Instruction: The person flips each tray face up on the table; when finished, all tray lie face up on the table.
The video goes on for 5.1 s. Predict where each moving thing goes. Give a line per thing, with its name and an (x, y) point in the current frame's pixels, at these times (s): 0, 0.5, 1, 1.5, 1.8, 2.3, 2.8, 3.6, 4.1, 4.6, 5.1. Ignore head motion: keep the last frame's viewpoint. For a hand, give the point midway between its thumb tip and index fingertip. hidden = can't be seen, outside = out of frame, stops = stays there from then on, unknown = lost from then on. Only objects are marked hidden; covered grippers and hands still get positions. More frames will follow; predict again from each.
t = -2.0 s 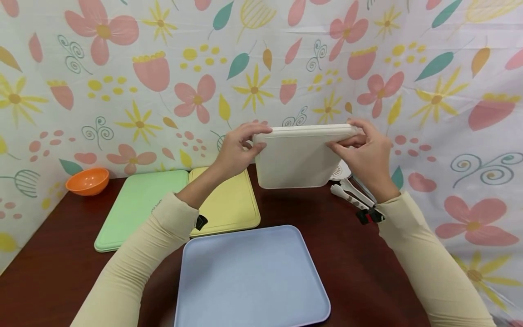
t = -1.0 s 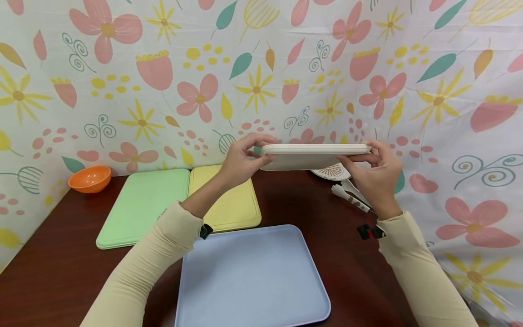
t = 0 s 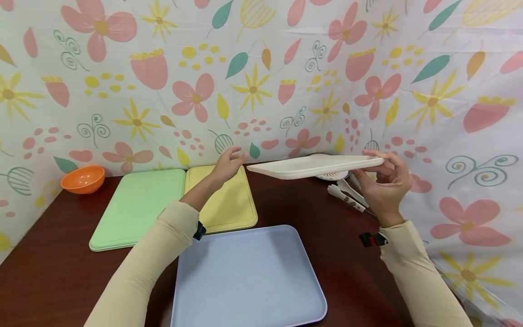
white plastic tray: (311, 166) (307, 170) (304, 169) (304, 167) (301, 165) (298, 166) (299, 164) (301, 163) (301, 163) (298, 164) (294, 167)
left hand: (254, 151) (260, 162) (260, 160) (261, 160) (260, 161) (259, 160) (260, 159) (259, 160) (259, 158) (257, 157) (251, 159)
right hand: (373, 160) (372, 160) (369, 157) (370, 155) (368, 153) (364, 153) (365, 152) (372, 148) (368, 152) (361, 158) (354, 163)

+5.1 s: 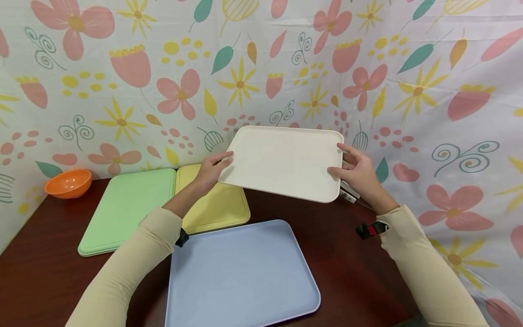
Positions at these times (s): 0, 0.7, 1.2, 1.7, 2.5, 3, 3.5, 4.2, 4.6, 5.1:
white plastic tray: (284, 162) (283, 168) (283, 174) (281, 176) (278, 180) (278, 182) stops
left hand: (241, 156) (240, 157) (244, 159) (245, 160) (250, 155) (253, 154) (258, 153) (264, 157) stops
right hand: (342, 156) (340, 168) (338, 176) (335, 185) (329, 199) (326, 204) (324, 206) stops

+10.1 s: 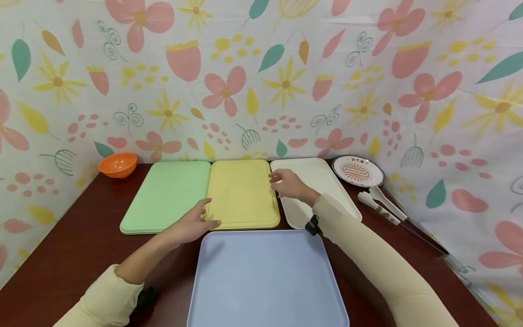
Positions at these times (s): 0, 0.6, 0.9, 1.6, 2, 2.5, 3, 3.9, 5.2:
yellow plastic tray: (242, 193) (242, 193) (242, 193) (242, 193) (241, 192) (242, 188) (243, 189) (245, 187) (244, 172)
left hand: (224, 209) (222, 218) (222, 219) (223, 218) (221, 216) (223, 220) (222, 220) (220, 216) (217, 206)
right hand: (278, 181) (267, 165) (265, 166) (266, 166) (266, 161) (268, 157) (272, 159) (274, 154) (283, 139)

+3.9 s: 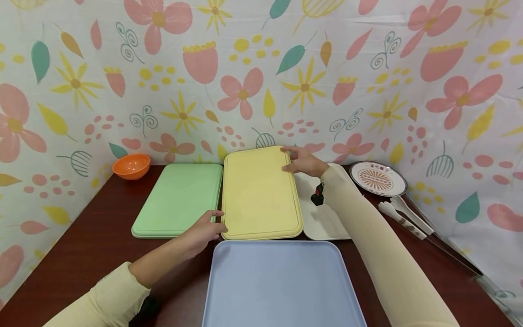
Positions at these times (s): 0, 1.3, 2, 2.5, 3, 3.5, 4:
yellow plastic tray: (260, 193) (260, 178) (261, 168) (263, 162) (263, 157) (263, 156) (267, 155)
left hand: (234, 223) (231, 213) (229, 208) (227, 203) (225, 200) stops
right hand: (290, 158) (301, 144) (310, 140) (317, 137) (325, 133) (329, 127) (334, 125)

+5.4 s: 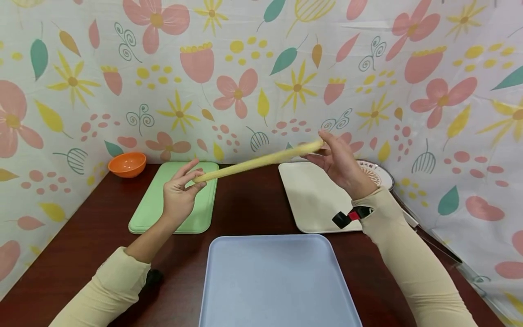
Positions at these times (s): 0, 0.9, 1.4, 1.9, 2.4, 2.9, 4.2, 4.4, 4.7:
yellow plastic tray: (259, 161) (259, 163) (261, 165) (261, 171) (260, 180) (261, 185) (257, 192) stops
left hand: (214, 178) (214, 178) (213, 172) (210, 170) (211, 168) (214, 167) (223, 165) (224, 165) (227, 166)
right hand: (324, 134) (323, 154) (323, 163) (321, 172) (309, 191) (304, 202) (289, 217) stops

